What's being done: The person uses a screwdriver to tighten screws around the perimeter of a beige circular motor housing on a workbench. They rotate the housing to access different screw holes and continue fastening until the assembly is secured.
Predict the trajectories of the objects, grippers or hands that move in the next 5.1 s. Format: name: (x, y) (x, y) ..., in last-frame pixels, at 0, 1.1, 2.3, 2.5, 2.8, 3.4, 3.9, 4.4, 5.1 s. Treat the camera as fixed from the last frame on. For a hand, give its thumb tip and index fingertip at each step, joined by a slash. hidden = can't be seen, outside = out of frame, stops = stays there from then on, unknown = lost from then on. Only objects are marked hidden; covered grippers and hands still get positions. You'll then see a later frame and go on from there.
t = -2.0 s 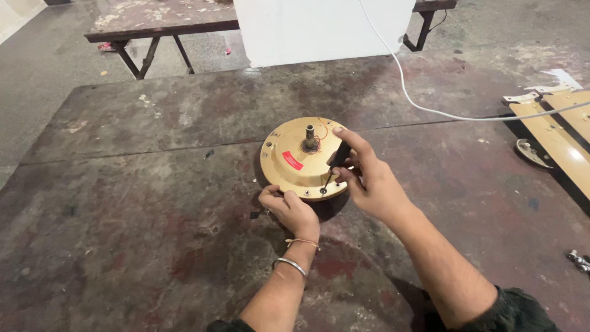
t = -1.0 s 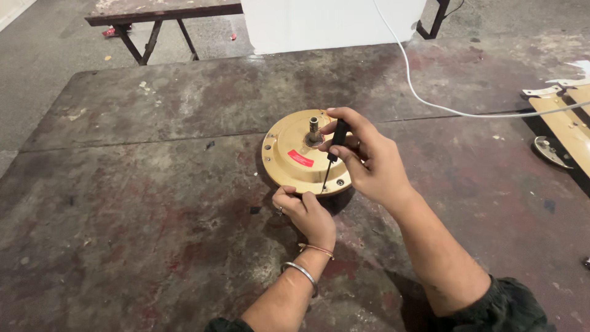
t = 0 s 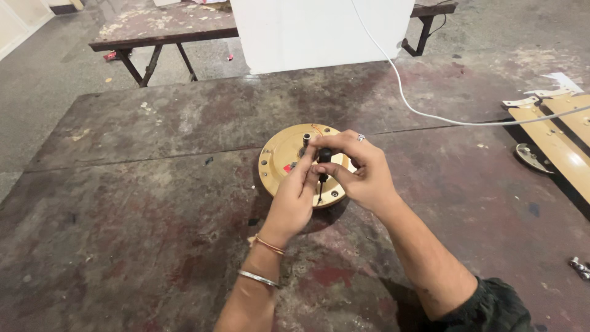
beige circular motor housing: (307, 166) (307, 166) (307, 166) (307, 166) (307, 166) (307, 166) (307, 166) (306, 149) (306, 141)
black-handled screwdriver: (324, 172) (324, 166) (328, 166) (331, 165) (335, 164) (335, 165) (344, 160) (351, 148) (356, 156)
left hand: (317, 168)/(315, 140) (323, 172)/(309, 151) (331, 172)/(325, 153) (328, 171)/(335, 161) (326, 173)/(332, 158) (330, 169)/(327, 153) (313, 163)/(305, 143) (306, 169)/(316, 164) (300, 172)/(313, 166)
right hand: (325, 168)/(317, 142) (332, 157)/(318, 137) (327, 157)/(325, 141) (328, 156)/(325, 143) (327, 156)/(337, 145) (335, 151)/(333, 138) (336, 156)/(341, 148) (349, 145)/(350, 135) (373, 144)/(363, 173)

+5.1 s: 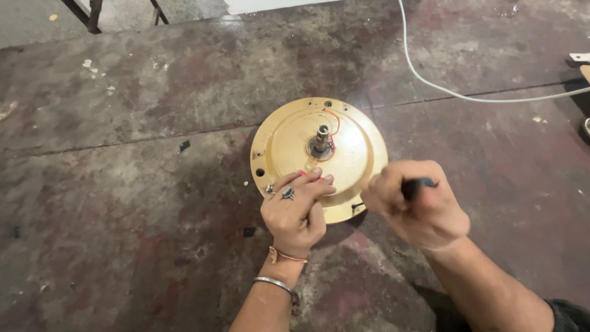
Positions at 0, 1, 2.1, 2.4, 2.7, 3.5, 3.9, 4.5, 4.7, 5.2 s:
beige circular motor housing: (319, 160) (318, 171) (322, 175) (323, 175) (323, 175) (322, 176) (320, 177) (320, 176) stops
black-handled screwdriver: (398, 195) (388, 190) (383, 207) (433, 184) (415, 188) (387, 176) (388, 178) (384, 172) (382, 172) (389, 169)
left hand: (308, 194)/(327, 187) (302, 193)/(320, 193) (293, 191)/(313, 191) (288, 187)/(306, 188) (326, 200)/(340, 203) (338, 207)/(348, 199) (372, 223)/(333, 178) (362, 223)/(336, 178) (356, 224)/(335, 176) (352, 217)/(331, 169)
right hand: (434, 189)/(405, 212) (418, 154)/(415, 189) (417, 187)/(410, 212) (482, 156)/(462, 186) (454, 156)/(444, 187) (427, 141)/(385, 161) (422, 138)/(388, 150) (375, 151)/(374, 154) (371, 156)/(378, 150) (394, 154)/(388, 115)

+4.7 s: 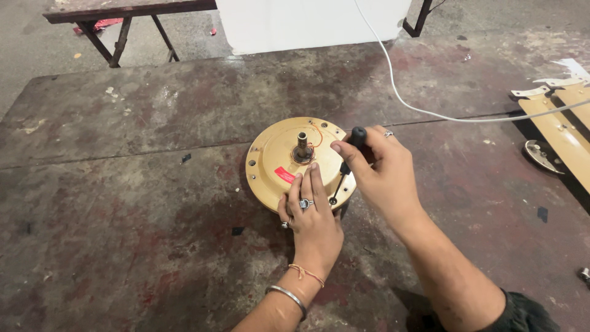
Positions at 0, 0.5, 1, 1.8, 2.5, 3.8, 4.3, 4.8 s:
beige circular motor housing: (301, 167) (302, 163) (298, 153) stops
black-handled screwdriver: (348, 160) (352, 156) (338, 158) (334, 166) (339, 157) stops
left hand: (334, 213)/(313, 168) (330, 207)/(310, 162) (320, 200)/(295, 152) (324, 200)/(299, 152) stops
right hand: (339, 147)/(345, 143) (356, 144)/(349, 113) (354, 156)/(336, 118) (329, 158)/(337, 131) (337, 153)/(343, 114) (343, 156)/(335, 123) (342, 155)/(341, 127) (347, 151)/(347, 129)

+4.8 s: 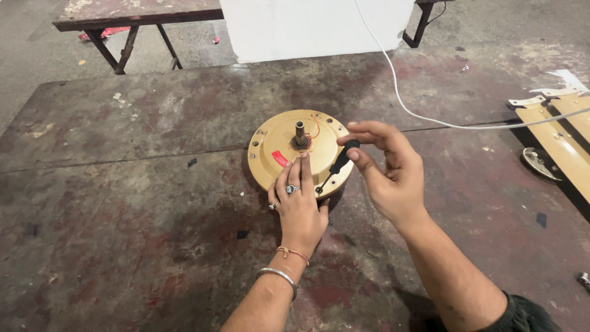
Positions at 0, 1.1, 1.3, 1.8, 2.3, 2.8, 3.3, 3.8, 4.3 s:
black-handled screwdriver: (340, 162) (324, 190) (325, 185) (327, 182) (329, 180) (330, 176) (347, 160) (360, 148) (356, 149)
left hand: (325, 202)/(305, 156) (329, 185)/(313, 162) (332, 188)/(318, 157) (325, 187)/(306, 162) (331, 191)/(315, 156) (326, 185)/(305, 153) (312, 177)/(291, 147) (331, 193)/(297, 152) (327, 194)/(296, 151)
right hand: (351, 153)/(351, 132) (320, 194)/(313, 180) (330, 186)/(315, 176) (332, 180)/(318, 175) (322, 185)/(324, 175) (332, 177)/(326, 165) (358, 151)/(355, 132) (372, 138)/(374, 120) (366, 139)/(365, 123)

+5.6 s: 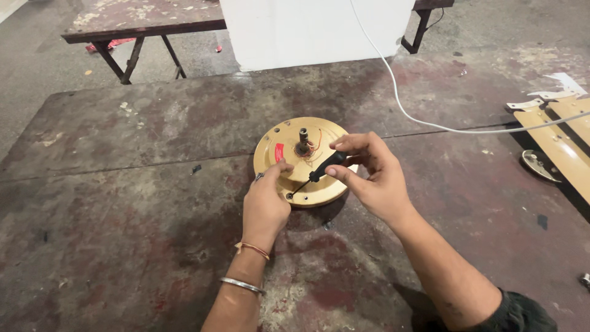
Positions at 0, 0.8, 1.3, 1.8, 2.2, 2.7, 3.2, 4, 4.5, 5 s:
left hand: (277, 192)/(288, 166) (279, 196)/(290, 170) (284, 196)/(291, 171) (286, 194)/(291, 170) (289, 193)/(292, 169) (292, 194)/(293, 171) (294, 194)/(296, 173) (315, 181)/(310, 171) (319, 195)/(324, 167) (315, 186)/(308, 168)
right hand: (334, 170)/(341, 150) (342, 165)/(338, 151) (343, 168)/(341, 149) (344, 165)/(338, 151) (343, 160)/(341, 146) (341, 159)/(342, 143) (340, 160)/(343, 148) (328, 178)/(325, 167) (332, 183)/(321, 160) (326, 179)/(311, 164)

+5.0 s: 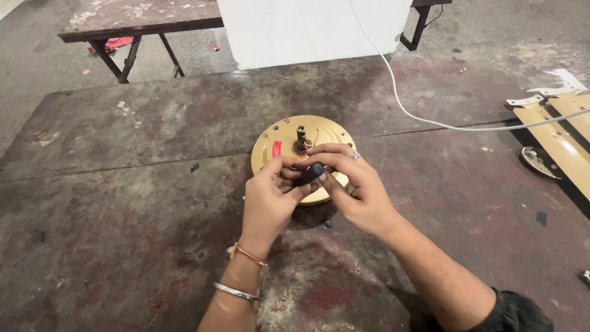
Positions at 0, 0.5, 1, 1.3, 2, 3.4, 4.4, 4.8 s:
black-handled screwdriver: (309, 176) (318, 180) (335, 161) (332, 168) (330, 165) (302, 188) (305, 186) (319, 175)
left hand: (313, 184)/(305, 166) (327, 191)/(315, 169) (309, 190)/(317, 170) (299, 193)/(300, 172) (301, 195)/(299, 172) (312, 187)/(297, 179) (314, 187)/(308, 177) (319, 186)/(319, 175)
right hand: (323, 177)/(308, 162) (324, 183)/(328, 170) (346, 152)/(344, 124) (334, 159)/(340, 137) (341, 155)/(337, 138) (307, 201)/(301, 178) (311, 190)/(308, 173) (332, 174)/(314, 160)

